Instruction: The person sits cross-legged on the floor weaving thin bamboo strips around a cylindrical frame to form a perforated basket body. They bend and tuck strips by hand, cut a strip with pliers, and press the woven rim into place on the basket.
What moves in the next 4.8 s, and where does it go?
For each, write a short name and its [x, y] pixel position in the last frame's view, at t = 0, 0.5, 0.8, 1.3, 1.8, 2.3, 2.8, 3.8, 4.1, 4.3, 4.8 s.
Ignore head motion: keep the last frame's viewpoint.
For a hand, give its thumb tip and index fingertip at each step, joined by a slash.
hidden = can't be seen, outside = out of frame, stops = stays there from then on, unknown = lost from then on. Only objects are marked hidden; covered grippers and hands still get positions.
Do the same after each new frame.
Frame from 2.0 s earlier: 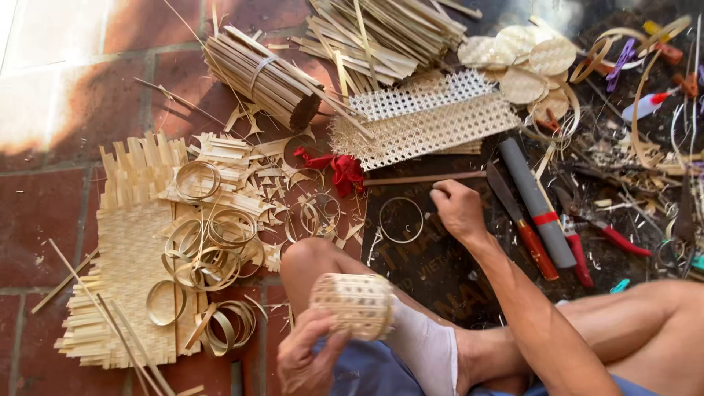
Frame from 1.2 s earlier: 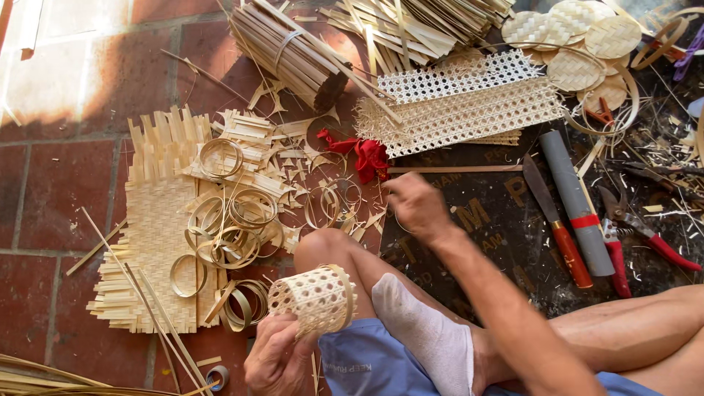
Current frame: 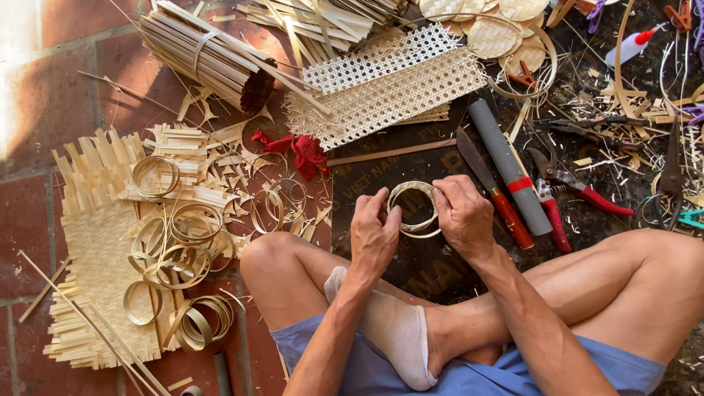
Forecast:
perforated woven bamboo cylinder: [415, 210] [407, 213] [408, 216] [408, 217] [418, 211] [429, 221] [443, 336] [448, 349] [454, 351] [456, 351] [450, 375]
thin bamboo ring: [416, 207] [407, 211] [408, 215] [408, 216] [415, 211] [431, 217] [436, 303] [450, 311] [450, 316] [450, 316] [447, 347]
left hand: [398, 208]/[387, 188] [384, 198]/[390, 197] [382, 201]/[390, 196] [387, 194]/[390, 192] [371, 192]/[370, 186] [435, 259]/[379, 204] [418, 389]/[421, 292] [419, 394]/[417, 303] outside/[419, 298] outside/[413, 300] [421, 366]/[427, 362]
right hand: [436, 189]/[438, 182] [426, 187]/[420, 190] [426, 189]/[422, 191] [429, 193]/[421, 197] [443, 195]/[441, 187] [450, 249]/[461, 226] [452, 375]/[449, 286] [487, 388]/[450, 349] outside/[462, 344] [479, 393]/[463, 351] outside/[454, 392]

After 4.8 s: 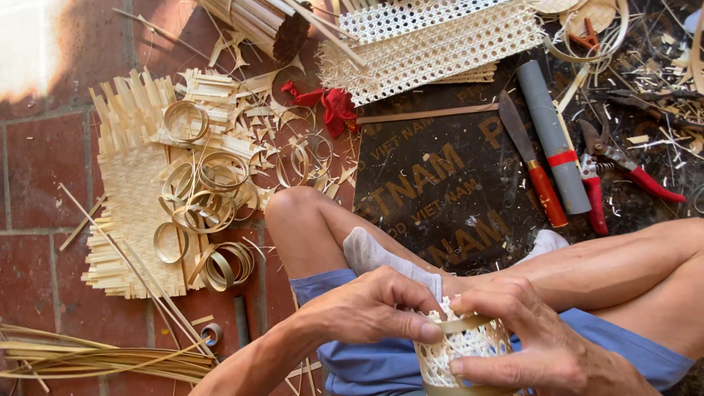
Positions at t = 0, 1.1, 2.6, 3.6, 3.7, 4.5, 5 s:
perforated woven bamboo cylinder: [462, 350] [421, 241] [413, 278] [398, 309] [406, 329] [418, 384] [427, 393]
thin bamboo ring: [462, 323] [394, 250] [419, 271] [402, 332] [407, 337] [421, 371] [423, 368]
left hand: [434, 338]/[440, 335] [425, 292]/[414, 279] [355, 272]/[382, 264] [389, 349]/[387, 335] [390, 355]/[396, 341] [408, 380]/[416, 368] [419, 389]/[428, 376]
right hand: [491, 389]/[465, 366] [459, 279]/[478, 250] [457, 268]/[446, 254] [423, 348]/[379, 303] [432, 358]/[380, 303] [454, 385]/[453, 368] [454, 392]/[449, 368]

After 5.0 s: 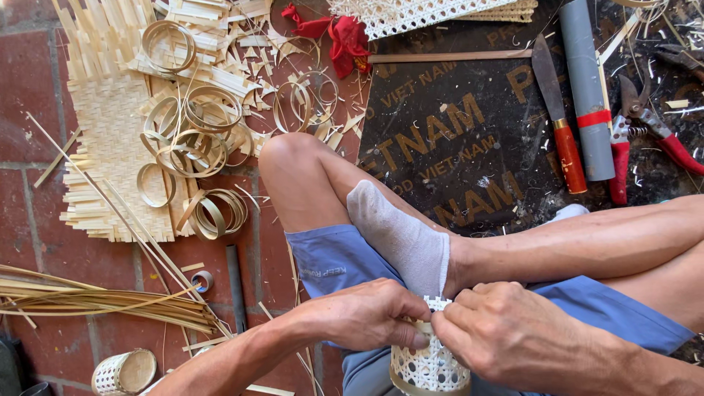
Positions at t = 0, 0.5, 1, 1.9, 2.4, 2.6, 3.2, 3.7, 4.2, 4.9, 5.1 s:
perforated woven bamboo cylinder: [430, 352] [424, 206] [401, 192] [467, 171] [466, 173] [465, 173] [458, 171] [455, 177] [454, 169] stops
thin bamboo ring: [427, 328] [462, 214] [431, 187] [463, 166] [465, 171] [465, 171] [458, 170] [455, 177] [454, 169] stops
left hand: [423, 348]/[430, 335] [389, 230]/[406, 221] [371, 229]/[386, 216] [450, 205]/[450, 198] [451, 202]/[454, 197] [450, 202]/[455, 197] [450, 200]/[455, 196] [441, 205]/[467, 198] [436, 200]/[447, 196] [440, 199]/[439, 196] [428, 209]/[437, 201]
right hand: [458, 352]/[455, 329] [521, 242]/[524, 217] [447, 236]/[468, 211] [486, 146]/[481, 150] [490, 175]/[490, 157] [490, 169]/[489, 150] [487, 152]/[491, 152] [483, 173]/[486, 136] [467, 195]/[461, 185] [461, 192]/[466, 192] [458, 189]/[465, 193]

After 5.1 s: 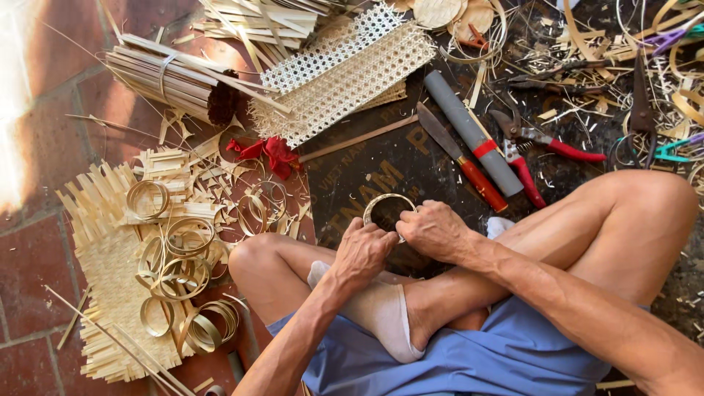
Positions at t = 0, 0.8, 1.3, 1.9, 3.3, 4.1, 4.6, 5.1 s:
perforated woven bamboo cylinder: [391, 218] [386, 221] [387, 216] [377, 194] [371, 194] [383, 202] [384, 206] [381, 209]
thin bamboo ring: [391, 218] [413, 215] [417, 209] hidden hidden hidden hidden hidden
left hand: [385, 257]/[390, 248] [371, 236]/[386, 231] [382, 235]/[384, 226] [402, 206]/[399, 209] [362, 156]/[382, 160] [367, 187]/[366, 184] stops
right hand: [405, 232]/[412, 233] [415, 228]/[411, 239] [419, 224]/[414, 231] [395, 183]/[396, 178] [383, 170]/[386, 166] [387, 183]/[374, 166] [393, 184]/[388, 177] [364, 187]/[367, 184]

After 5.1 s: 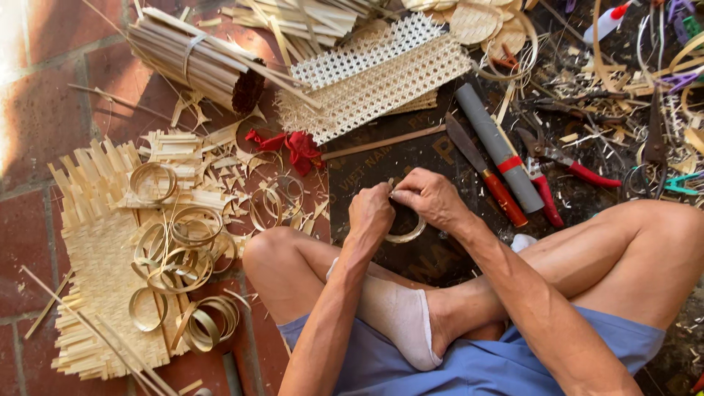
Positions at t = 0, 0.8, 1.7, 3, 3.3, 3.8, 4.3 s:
perforated woven bamboo cylinder: [401, 217] [405, 222] [403, 221] [403, 223] [405, 219] [411, 212] [408, 195]
left hand: [387, 195]/[389, 194] [389, 200]/[394, 194] [384, 204]/[385, 205] [388, 202]/[386, 201] [387, 203]/[388, 192] [387, 206]/[390, 187] [392, 187]/[370, 166]
right hand: [391, 193]/[393, 191] [393, 194]/[400, 194] [416, 202]/[416, 191] [392, 195]/[398, 193] [405, 216]/[413, 207] [427, 246]/[439, 242] [438, 188]/[439, 181]

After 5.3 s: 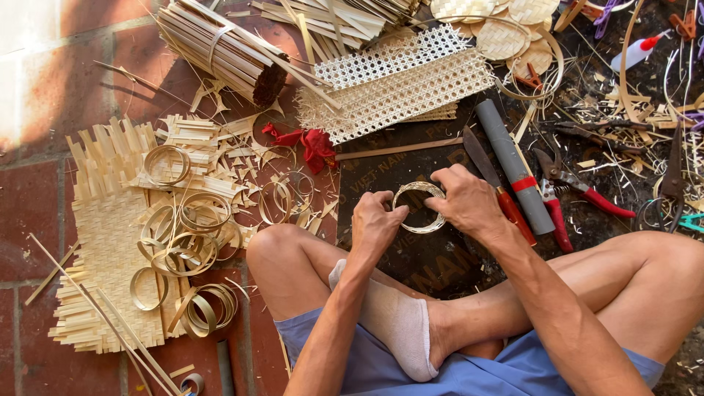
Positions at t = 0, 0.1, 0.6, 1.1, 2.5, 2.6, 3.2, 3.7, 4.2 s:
curved bamboo strip: [535, 69] [535, 69] [535, 69] [535, 69] [548, 74] [544, 76] [550, 190] [498, 216] [466, 243]
left hand: [404, 206]/[389, 193] [404, 204]/[393, 190] [374, 214]/[374, 204] [375, 260]/[377, 249] [390, 257]/[389, 246] [386, 256]/[385, 247] [400, 208]/[386, 196] [423, 202]/[427, 203] [400, 207]/[408, 195]
right hand: [430, 201]/[438, 180] [436, 192]/[436, 179] [480, 214]/[476, 216] [457, 268]/[462, 259] [520, 89]/[520, 94] [515, 91]/[513, 89] [603, 197]/[599, 188] [584, 215]/[567, 210] [559, 237]/[532, 253]

